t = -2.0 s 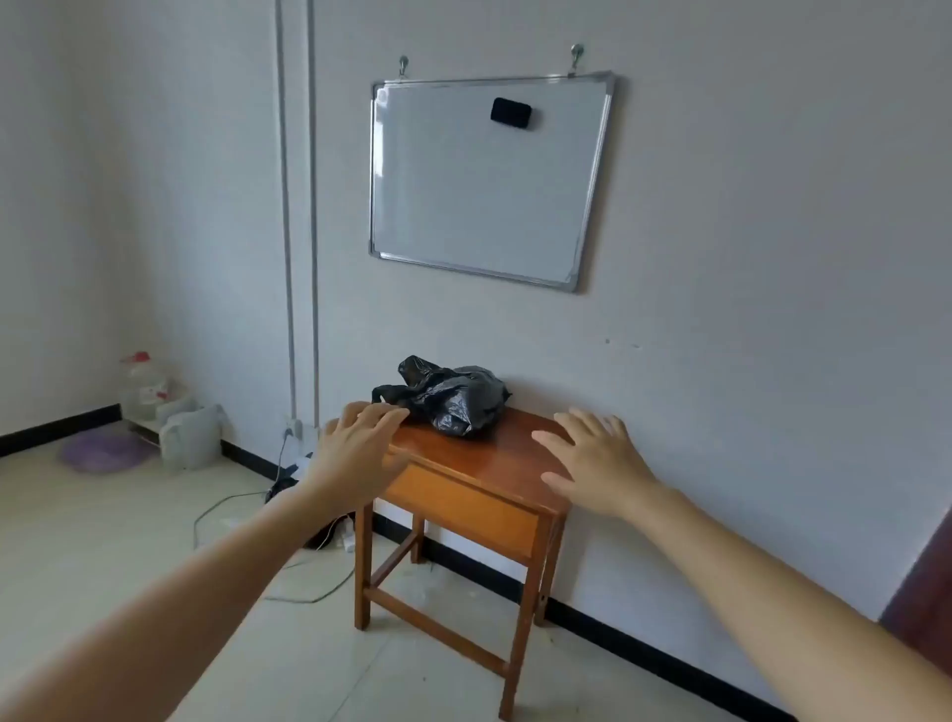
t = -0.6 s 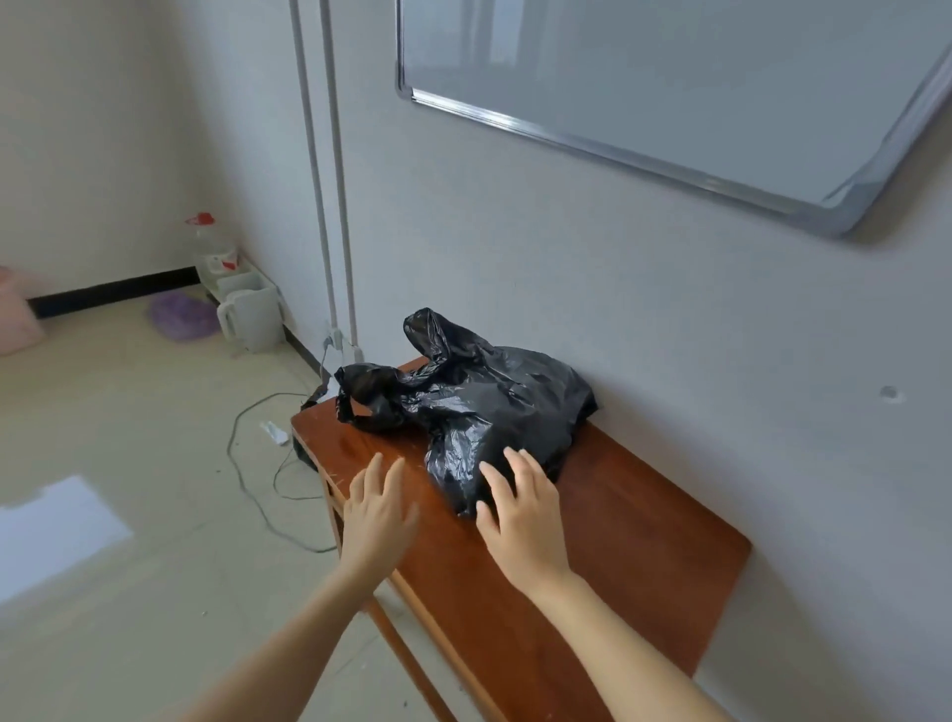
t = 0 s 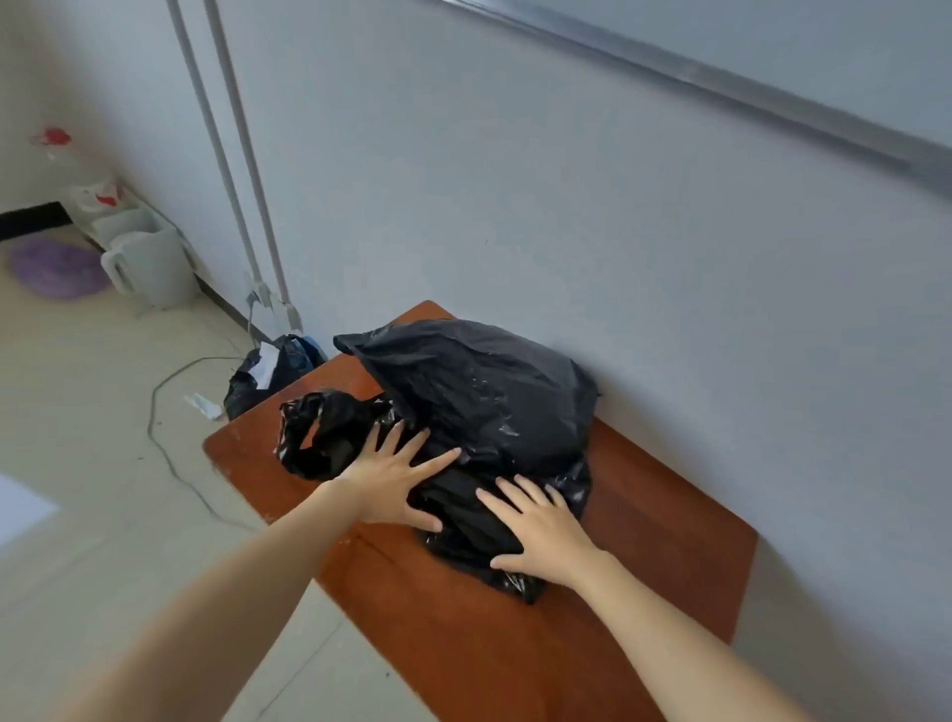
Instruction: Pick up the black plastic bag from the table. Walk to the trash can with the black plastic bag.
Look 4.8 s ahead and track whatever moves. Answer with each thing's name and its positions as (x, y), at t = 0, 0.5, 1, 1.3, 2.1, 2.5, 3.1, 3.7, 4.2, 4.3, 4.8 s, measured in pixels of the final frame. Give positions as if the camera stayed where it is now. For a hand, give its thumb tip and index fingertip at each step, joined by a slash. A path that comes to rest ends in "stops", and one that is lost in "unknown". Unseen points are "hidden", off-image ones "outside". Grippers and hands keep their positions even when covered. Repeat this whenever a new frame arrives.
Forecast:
black plastic bag: (464, 432) (421, 462) outside outside outside outside outside outside outside outside outside
left hand: (449, 527)/(461, 445) (401, 543)/(417, 509) outside outside outside outside outside outside outside outside outside
right hand: (489, 555)/(478, 480) (479, 611)/(464, 530) outside/(213, 707) outside outside outside outside outside outside outside outside

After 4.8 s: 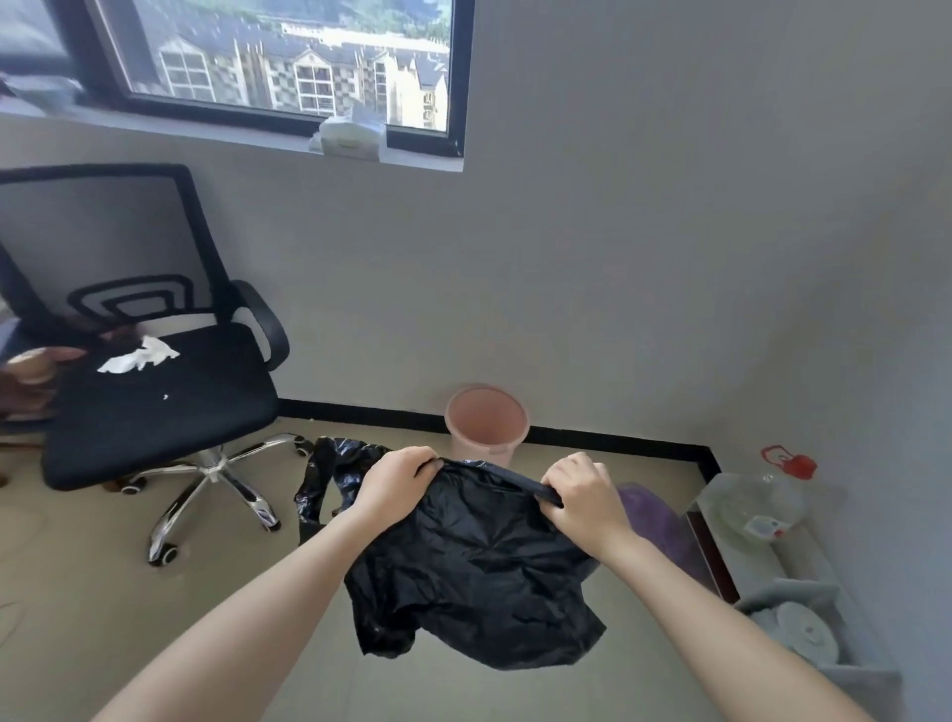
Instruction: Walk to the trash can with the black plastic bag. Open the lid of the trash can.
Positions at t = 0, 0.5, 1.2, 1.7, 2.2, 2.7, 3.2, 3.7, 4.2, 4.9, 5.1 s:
black plastic bag: (464, 558) (490, 382) (520, 356) (491, 461) (493, 464) (493, 464) (493, 464) (493, 464) (493, 464) (487, 490) (491, 495)
pink ring lid of the trash can: (486, 417) (486, 417) (486, 417) (486, 417) (486, 417) (485, 411) (489, 399) (485, 367) (496, 359) stops
left hand: (436, 456)/(432, 469) (464, 374)/(463, 384) (488, 381)/(488, 390) (468, 464)/(466, 468) (471, 459)/(465, 444) (465, 471)/(467, 446) (472, 463)/(480, 442) (471, 459)/(476, 441) (459, 475)/(461, 453) (489, 503)/(480, 498) (492, 516)/(490, 492)
right hand: (546, 517)/(553, 503) (540, 401)/(544, 400) (548, 393)/(545, 391) (512, 493)/(513, 482) (508, 458)/(511, 444) (496, 441)/(488, 431) (495, 409)/(489, 404) (502, 348)/(502, 347) (499, 381)/(496, 371) (506, 487)/(509, 468) (517, 481)/(515, 479)

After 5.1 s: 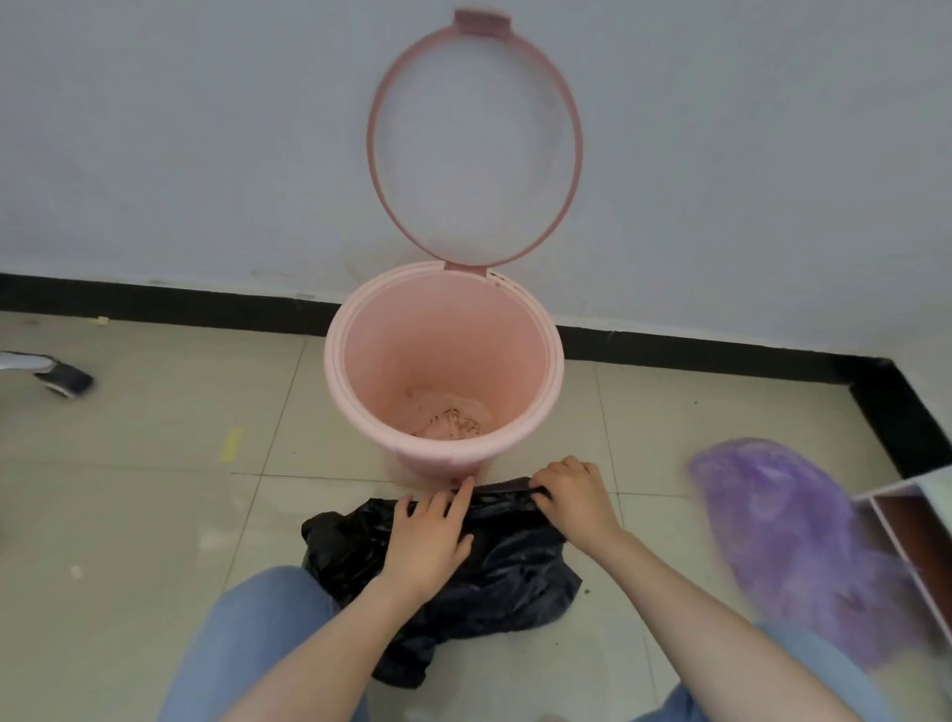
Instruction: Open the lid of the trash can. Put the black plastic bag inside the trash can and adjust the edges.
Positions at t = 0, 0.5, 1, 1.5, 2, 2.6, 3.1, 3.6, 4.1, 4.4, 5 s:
black plastic bag: (458, 572) (612, 525) (496, 459) (421, 509) (469, 485) (491, 395) (467, 389) (449, 361) (441, 354) (457, 354) (485, 346)
left hand: (467, 580)/(463, 511) (597, 403)/(600, 358) (352, 295)/(355, 268) (425, 401)/(378, 353) (398, 417)/(434, 428) (433, 351)/(376, 315) (365, 330)/(362, 311) (448, 420)/(428, 365) (354, 385)/(362, 362) (416, 404)/(433, 383) (445, 425)/(443, 388)
right hand: (535, 484)/(528, 475) (648, 362)/(633, 362) (664, 294)/(724, 281) (458, 437)/(463, 396) (495, 387)/(513, 357) (474, 393)/(473, 407) (502, 441)/(475, 391) (481, 366)/(487, 330) (532, 358)/(509, 358) (503, 360)/(506, 365) (564, 384)/(545, 372)

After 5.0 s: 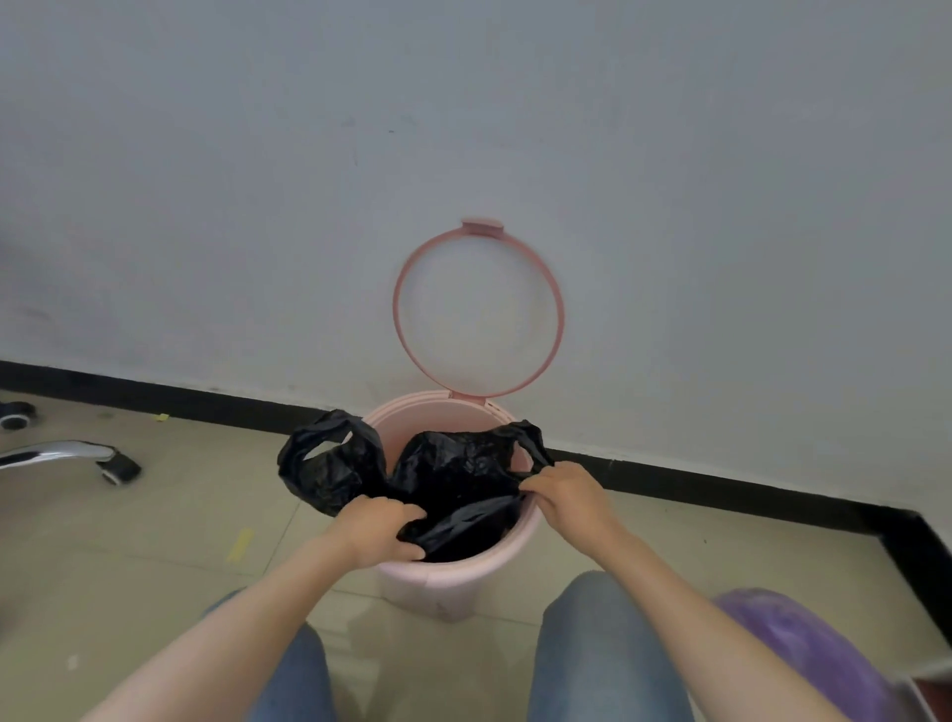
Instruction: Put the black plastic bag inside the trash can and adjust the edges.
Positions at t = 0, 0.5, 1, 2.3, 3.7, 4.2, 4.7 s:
black plastic bag: (443, 488) (433, 495) (433, 510) (457, 514) (443, 535) (452, 534) (457, 563)
pink trash can: (446, 503) (446, 503) (446, 503) (446, 503) (446, 503) (446, 503) (449, 541)
left hand: (424, 551)/(428, 514) (364, 588)/(377, 586) (495, 547)/(488, 502) (382, 508)/(343, 476) (333, 679)/(403, 576) (361, 522)/(332, 491) (389, 540)/(341, 487)
right hand: (537, 520)/(518, 507) (594, 562)/(568, 547) (577, 539)/(551, 538) (524, 500)/(532, 453) (472, 663)/(471, 670) (530, 531)/(546, 499) (544, 532)/(549, 472)

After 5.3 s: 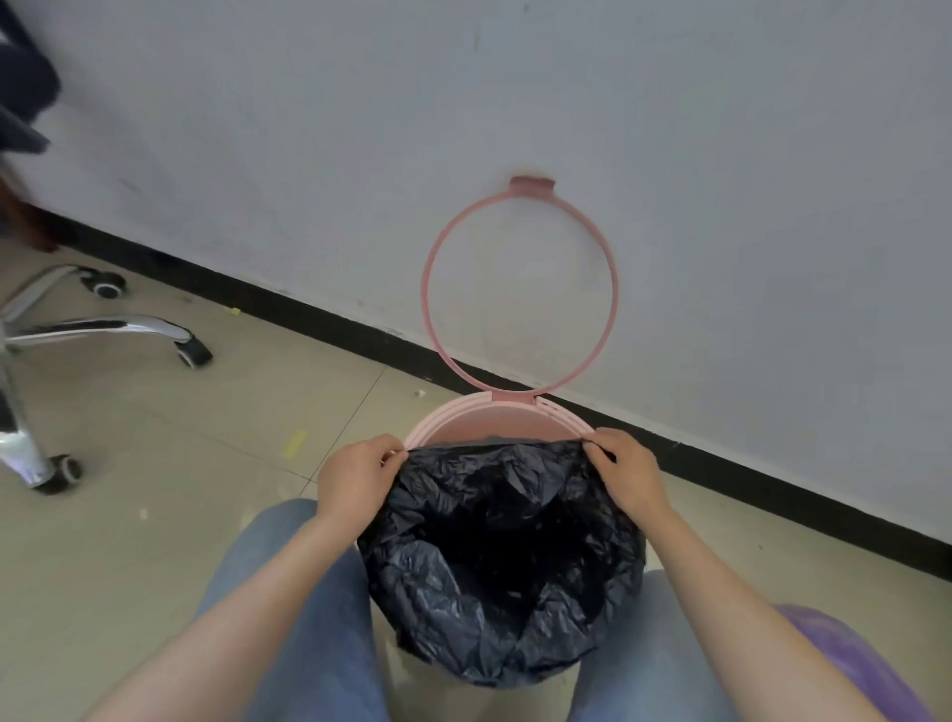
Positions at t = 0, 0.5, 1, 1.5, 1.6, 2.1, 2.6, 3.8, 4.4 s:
black plastic bag: (503, 554) (492, 521) (497, 514) (506, 508) (510, 511) (508, 510) (505, 445) (495, 449) (499, 451)
pink ring lid of the trash can: (519, 292) (531, 294) (530, 288) (514, 290) (510, 294) (514, 288) (551, 249) stops
pink trash can: (503, 533) (494, 527) (495, 523) (499, 533) (502, 538) (499, 531) (498, 457) stops
left hand: (401, 444)/(399, 445) (422, 392)/(419, 401) (451, 482)/(419, 429) (444, 374)/(444, 436) (421, 377)/(441, 436) (425, 485)/(398, 465) (449, 479)/(401, 399) (439, 446)/(382, 400) (431, 444)/(403, 392)
right hand: (588, 443)/(578, 437) (594, 427)/(587, 423) (565, 457)/(564, 426) (553, 439)/(556, 412) (572, 437)/(570, 402) (606, 492)/(606, 457) (561, 460)/(577, 434) (565, 466)/(607, 426) (554, 457)/(569, 424)

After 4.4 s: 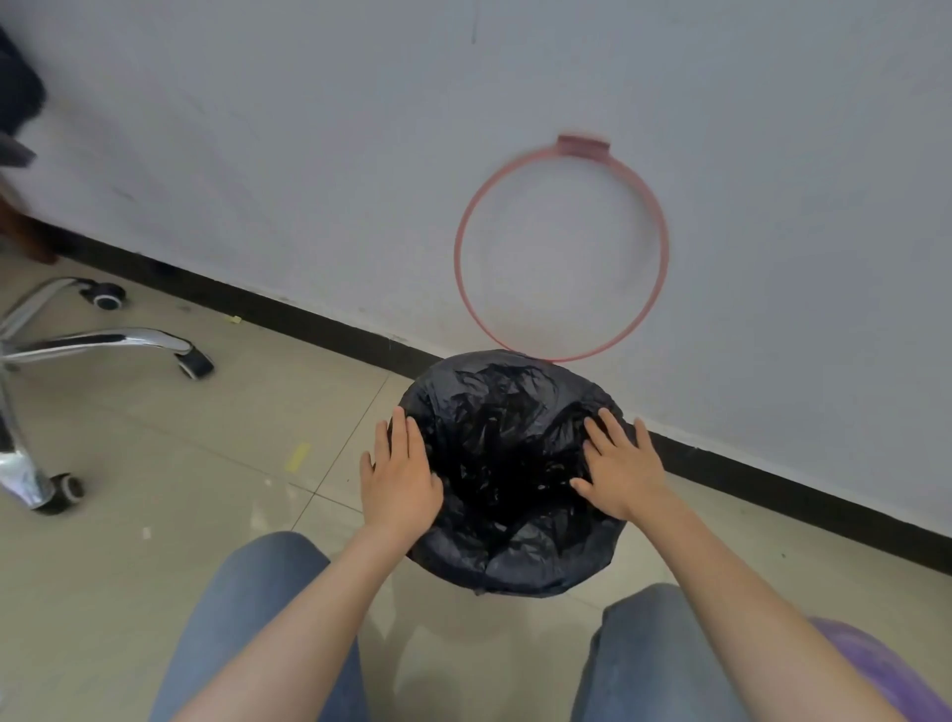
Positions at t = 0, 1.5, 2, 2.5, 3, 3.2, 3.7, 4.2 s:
black plastic bag: (509, 472) (475, 473) (486, 463) (492, 466) (516, 455) stops
pink ring lid of the trash can: (562, 253) (562, 253) (562, 253) (562, 253) (566, 252) (550, 287) (518, 451) (531, 397)
pink trash can: (509, 479) (509, 479) (509, 479) (509, 479) (509, 479) (509, 479) (513, 467) (519, 424)
left hand: (438, 461)/(407, 407) (425, 477)/(390, 402) (427, 476)/(394, 401) (426, 475)/(395, 400) (431, 472)/(396, 397) (443, 462)/(401, 395) (384, 442)/(409, 440) (447, 485)/(445, 435)
right hand: (567, 471)/(582, 435) (483, 440)/(480, 419) (470, 513)/(464, 503) (552, 469)/(549, 455) (639, 295)/(658, 279) (640, 309)/(641, 272) (479, 591)/(492, 552) (499, 509)/(514, 481)

